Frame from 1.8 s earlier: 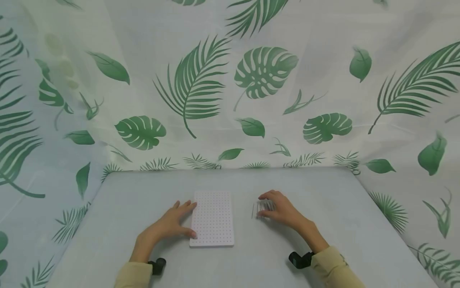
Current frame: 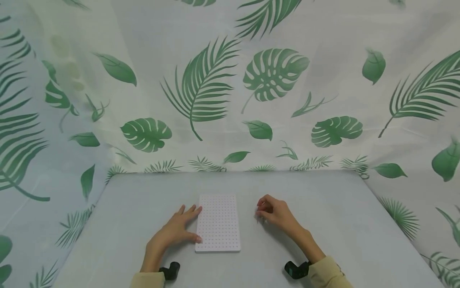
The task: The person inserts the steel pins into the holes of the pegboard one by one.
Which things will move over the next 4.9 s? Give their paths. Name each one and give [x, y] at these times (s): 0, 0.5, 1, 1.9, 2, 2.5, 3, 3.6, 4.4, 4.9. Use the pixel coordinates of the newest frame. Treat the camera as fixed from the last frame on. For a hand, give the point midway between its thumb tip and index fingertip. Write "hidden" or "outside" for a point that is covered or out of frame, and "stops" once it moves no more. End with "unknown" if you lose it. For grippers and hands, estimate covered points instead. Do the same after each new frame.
thin steel pin: [256, 212] [252, 211] [246, 205] [230, 204] [228, 204] stops
right hand: [265, 210] [261, 207] [254, 201] [240, 199] [237, 199] [235, 200] [237, 201] [258, 205] [270, 214] [271, 216]

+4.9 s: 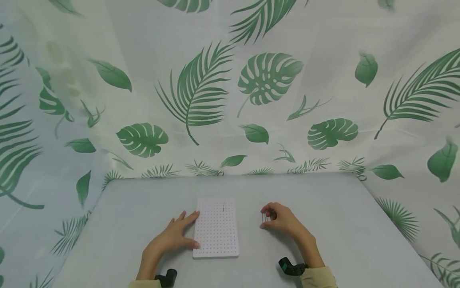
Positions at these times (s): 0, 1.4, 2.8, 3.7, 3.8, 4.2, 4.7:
thin steel pin: [262, 218] [261, 215] [248, 213] [231, 209] [230, 208] [227, 207] [226, 208]
right hand: [269, 219] [269, 212] [255, 208] [241, 203] [240, 203] [237, 202] [235, 205]

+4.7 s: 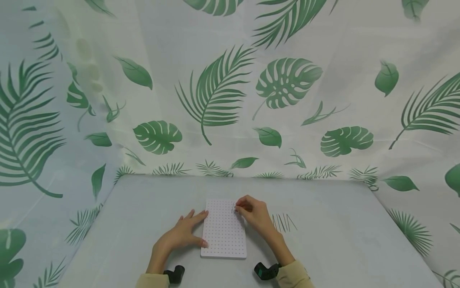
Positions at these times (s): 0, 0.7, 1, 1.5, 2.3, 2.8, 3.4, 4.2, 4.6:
right hand: [245, 206] [252, 210] [262, 215] [276, 214] [281, 222] [283, 219] [283, 215] [278, 214] [277, 215]

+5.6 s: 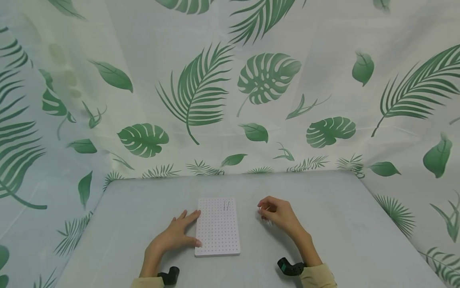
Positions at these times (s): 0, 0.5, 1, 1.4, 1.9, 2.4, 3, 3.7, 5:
thin steel pin: [259, 211] [259, 211] [259, 211] [258, 211] [247, 209] [238, 209] [227, 208] stops
right hand: [266, 209] [266, 209] [266, 209] [266, 209] [255, 207] [247, 205] [236, 205] [233, 207] [262, 210]

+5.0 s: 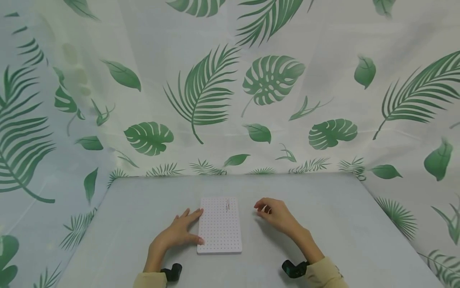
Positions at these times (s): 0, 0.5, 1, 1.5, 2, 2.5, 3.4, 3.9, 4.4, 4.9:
thin steel pin: [268, 215] [268, 215] [268, 215] [268, 215] [270, 215] [273, 214] [263, 212] [252, 210] [242, 209] [233, 208]
right hand: [264, 210] [276, 214] [277, 216] [276, 216] [277, 216] [282, 211] [271, 210] [260, 209] [251, 207] [243, 205]

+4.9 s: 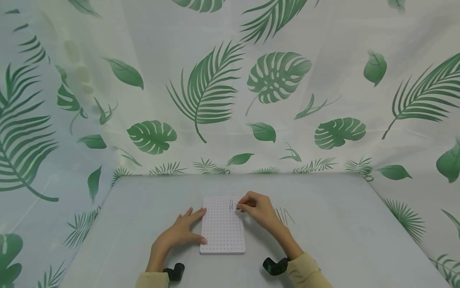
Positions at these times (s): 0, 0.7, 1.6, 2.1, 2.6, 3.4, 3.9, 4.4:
right hand: [247, 205] [241, 207] [243, 212] [249, 215] [261, 212] [281, 212] [283, 217] [283, 215]

